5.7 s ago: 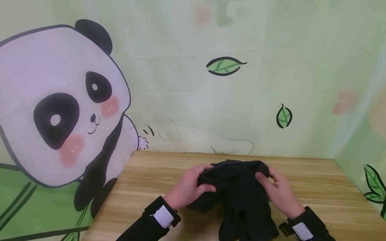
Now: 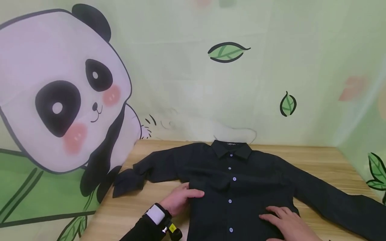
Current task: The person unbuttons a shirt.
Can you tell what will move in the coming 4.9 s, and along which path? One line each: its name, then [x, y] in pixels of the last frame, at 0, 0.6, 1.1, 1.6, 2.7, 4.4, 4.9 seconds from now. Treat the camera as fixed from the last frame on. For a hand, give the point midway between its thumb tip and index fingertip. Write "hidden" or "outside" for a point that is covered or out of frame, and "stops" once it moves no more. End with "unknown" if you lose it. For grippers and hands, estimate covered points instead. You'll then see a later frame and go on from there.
black button-up shirt: [236, 194] [235, 194] [233, 194] [233, 195] [232, 191] [233, 190] [233, 210]
left hand: [202, 185] [170, 213] [191, 200] [193, 173] [197, 175] [196, 156] [221, 183]
right hand: [254, 219] [254, 224] [261, 212] [258, 181] [250, 180] [265, 162] [240, 192]

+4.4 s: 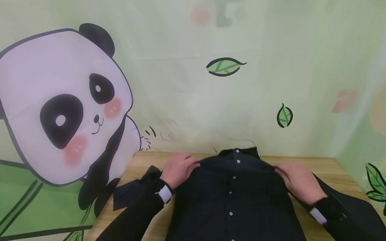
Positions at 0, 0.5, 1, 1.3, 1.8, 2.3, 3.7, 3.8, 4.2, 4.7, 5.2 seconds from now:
black button-up shirt: [232, 201] [233, 221] [233, 222] [232, 223] [231, 222] [231, 222] [231, 224] stops
left hand: [195, 166] [221, 193] [227, 209] [225, 204] [227, 199] [227, 197] [229, 198] [229, 199] [229, 201] stops
right hand: [264, 172] [240, 203] [229, 209] [227, 202] [225, 200] [228, 197] stops

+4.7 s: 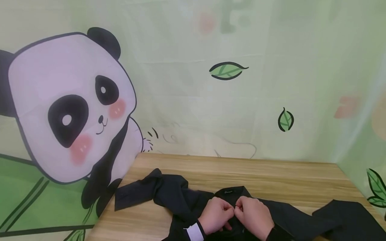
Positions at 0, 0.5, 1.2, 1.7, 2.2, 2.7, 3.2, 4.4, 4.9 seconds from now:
right hand: [230, 202] [231, 200] [232, 208] [233, 209] [229, 203] [231, 205] [227, 201] [237, 184] [228, 196]

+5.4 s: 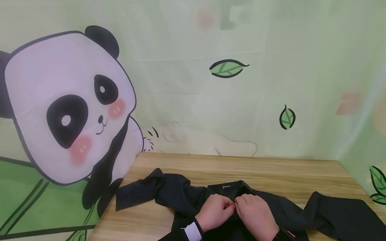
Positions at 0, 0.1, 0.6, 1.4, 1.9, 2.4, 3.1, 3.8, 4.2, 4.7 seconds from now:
black button-up shirt: [234, 221] [234, 221] [237, 222] [238, 218] [237, 217] [232, 219] [231, 217] [234, 213] [238, 213] [234, 212]
left hand: [231, 202] [230, 203] [230, 202] [231, 192] [226, 194] [224, 193] [227, 194] [208, 181] [231, 187] [227, 193]
right hand: [232, 195] [232, 195] [235, 197] [238, 180] [233, 182] [228, 195] [228, 192] [247, 179] [242, 176] [234, 184]

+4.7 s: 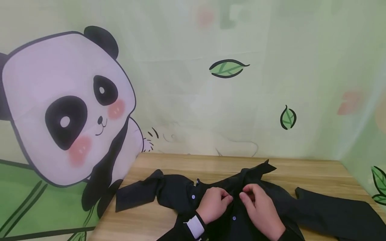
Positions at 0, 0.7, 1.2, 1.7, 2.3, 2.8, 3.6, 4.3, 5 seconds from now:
left hand: [228, 193] [229, 199] [230, 194] [229, 198] [228, 202] [228, 198] [227, 199] [220, 182] [233, 202]
right hand: [235, 185] [231, 193] [231, 194] [229, 195] [229, 203] [230, 193] [229, 198] [246, 177] [232, 197]

